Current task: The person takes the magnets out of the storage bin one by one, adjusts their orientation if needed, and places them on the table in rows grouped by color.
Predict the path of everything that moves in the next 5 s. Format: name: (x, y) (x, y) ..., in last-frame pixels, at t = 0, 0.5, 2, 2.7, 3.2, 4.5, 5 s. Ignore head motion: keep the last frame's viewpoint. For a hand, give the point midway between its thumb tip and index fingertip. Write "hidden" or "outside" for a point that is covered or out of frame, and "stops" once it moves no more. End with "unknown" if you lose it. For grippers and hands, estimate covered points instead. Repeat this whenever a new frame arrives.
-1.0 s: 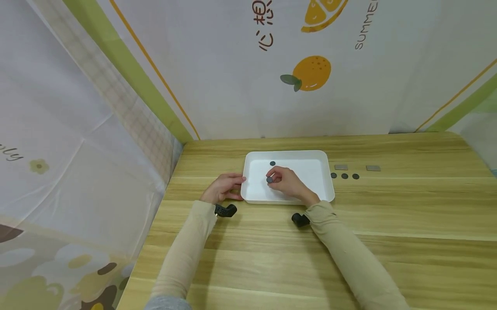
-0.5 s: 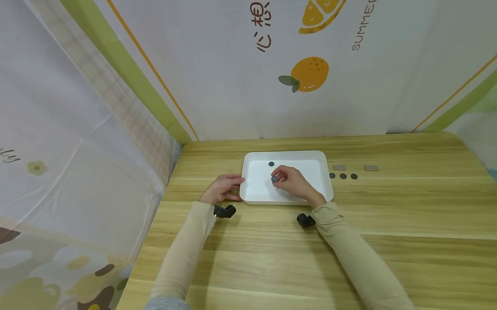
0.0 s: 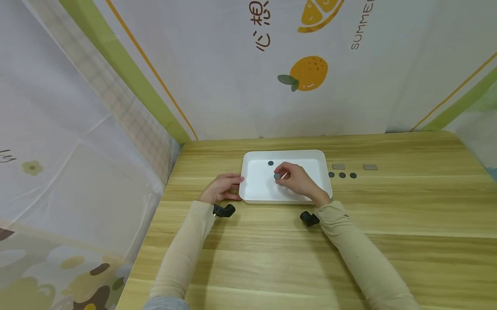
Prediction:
round dark gray magnet: (276, 177) (284, 172) (325, 164) (345, 163) (356, 164) (367, 173) (366, 174)
right hand: (272, 178) (279, 174) (321, 165) (340, 163) (351, 163) (362, 172) (361, 175)

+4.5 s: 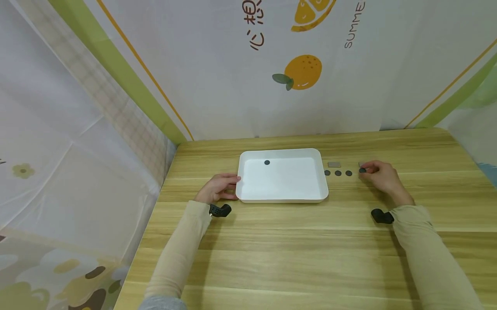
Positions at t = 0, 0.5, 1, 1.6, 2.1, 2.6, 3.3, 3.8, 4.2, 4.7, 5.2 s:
right hand: (358, 170) (356, 173) (356, 173) (356, 173) (357, 172) (357, 169) (329, 156) (295, 161) (275, 164) (264, 167) (264, 165)

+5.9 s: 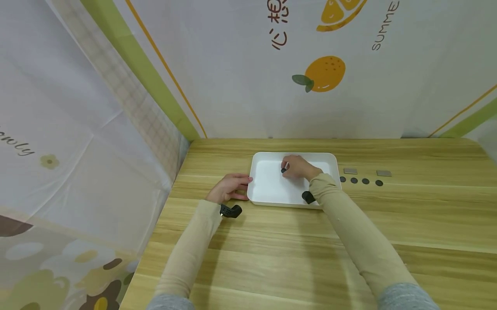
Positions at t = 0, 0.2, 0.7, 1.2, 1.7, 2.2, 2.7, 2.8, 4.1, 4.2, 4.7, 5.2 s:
round dark gray magnet: (283, 171) (284, 171) hidden hidden hidden (294, 171) (301, 170) (302, 170) (307, 170) (308, 170) (316, 166) (331, 165)
right hand: (280, 173) (280, 173) (282, 174) (283, 173) (284, 172) (290, 174) (296, 172) (297, 172) (302, 173) (303, 172) (311, 169) (326, 169)

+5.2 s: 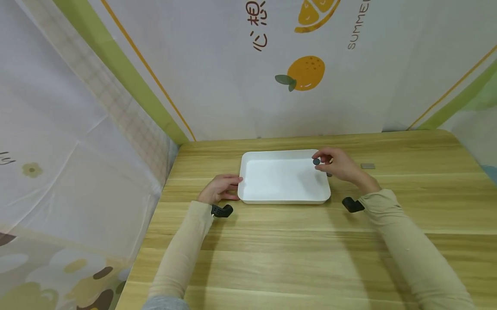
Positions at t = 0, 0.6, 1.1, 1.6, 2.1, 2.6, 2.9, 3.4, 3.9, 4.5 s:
round dark gray magnet: (316, 161) (331, 161) (347, 160) (363, 158) (370, 162) (376, 169) (377, 173) (376, 175) stops
right hand: (312, 164) (327, 163) (341, 161) (357, 160) (365, 163) (370, 169) (371, 173) (370, 176) stops

